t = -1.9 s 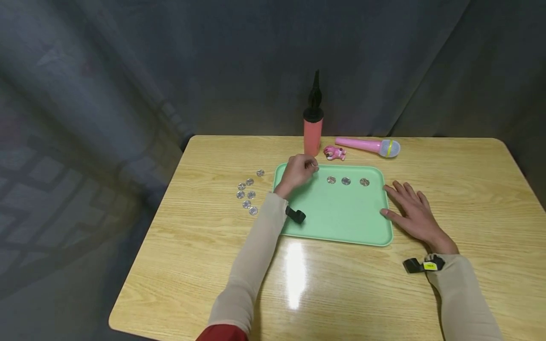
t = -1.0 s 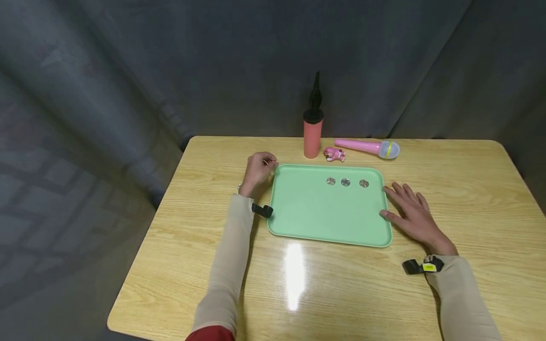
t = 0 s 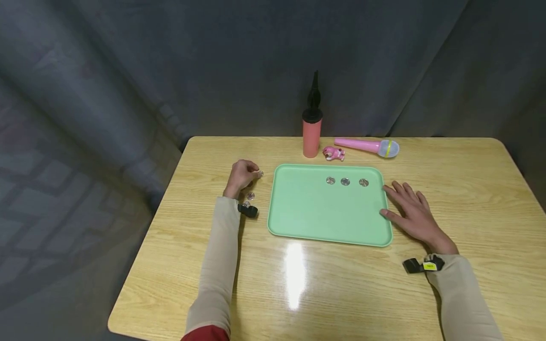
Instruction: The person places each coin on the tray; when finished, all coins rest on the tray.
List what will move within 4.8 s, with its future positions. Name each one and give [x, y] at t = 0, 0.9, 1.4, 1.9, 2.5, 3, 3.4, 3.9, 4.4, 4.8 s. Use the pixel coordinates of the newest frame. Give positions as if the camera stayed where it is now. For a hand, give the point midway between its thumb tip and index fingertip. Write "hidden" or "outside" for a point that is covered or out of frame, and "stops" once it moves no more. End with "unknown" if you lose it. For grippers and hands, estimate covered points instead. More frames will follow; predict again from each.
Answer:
silver coin: [259, 173] [260, 173] [260, 172] [262, 171] [272, 170] [284, 172] [296, 175] [310, 179] [315, 180] [316, 180]
left hand: [262, 172] [263, 173] [262, 172] [264, 168] [273, 166] [286, 168] [300, 170] [314, 174] [320, 175] [321, 176]

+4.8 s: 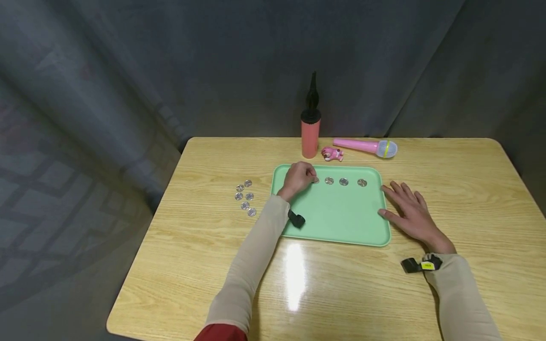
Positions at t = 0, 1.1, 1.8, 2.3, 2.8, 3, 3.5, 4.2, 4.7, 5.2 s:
left hand: [320, 176] [309, 167] [278, 164] [257, 170] [249, 181] stops

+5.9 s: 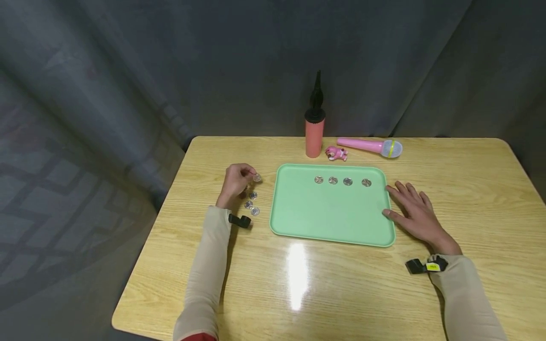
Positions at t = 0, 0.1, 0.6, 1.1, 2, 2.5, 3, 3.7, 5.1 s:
silver coin: [257, 178] [260, 178] [269, 175] [284, 174] [304, 178] stops
left hand: [257, 175] [260, 174] [270, 172] [287, 171] [307, 175] [307, 176] [308, 177] [295, 164] [246, 178]

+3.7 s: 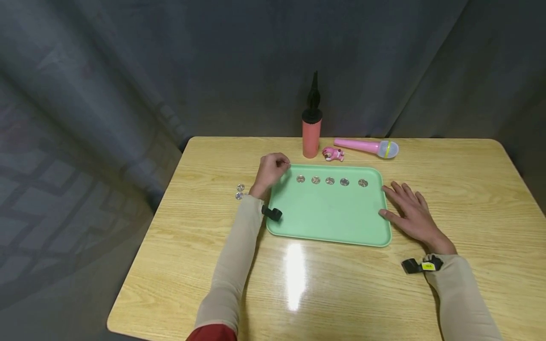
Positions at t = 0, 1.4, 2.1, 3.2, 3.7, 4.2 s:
left hand: [293, 164] [243, 178] [243, 187] [241, 187] [241, 186] [242, 183]

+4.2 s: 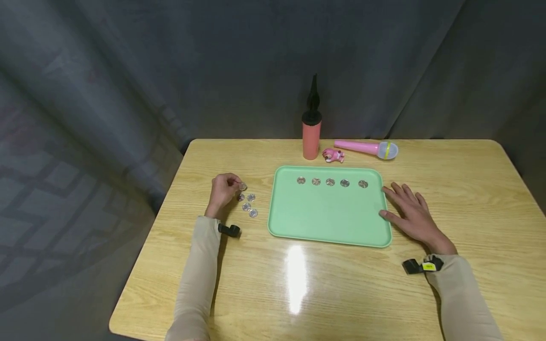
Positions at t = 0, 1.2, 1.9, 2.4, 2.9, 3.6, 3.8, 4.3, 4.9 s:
silver coin: [243, 187] [277, 187] [301, 188] [323, 192] [340, 196] [359, 205] [363, 206] [367, 207] [368, 208]
left hand: [243, 184] [280, 186] [305, 185] [325, 188] [343, 192] [365, 202] [368, 203] [374, 205] [376, 208]

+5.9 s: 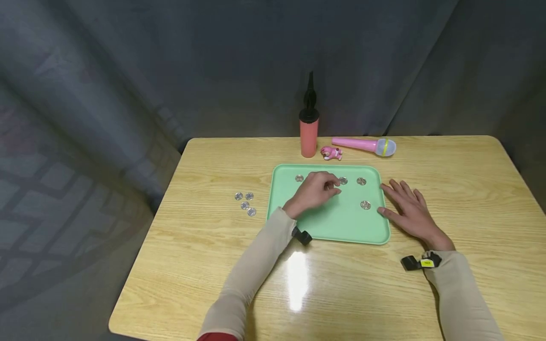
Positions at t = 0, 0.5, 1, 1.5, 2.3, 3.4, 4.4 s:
left hand: [344, 189] [312, 182] [274, 179] [248, 183] [240, 197] stops

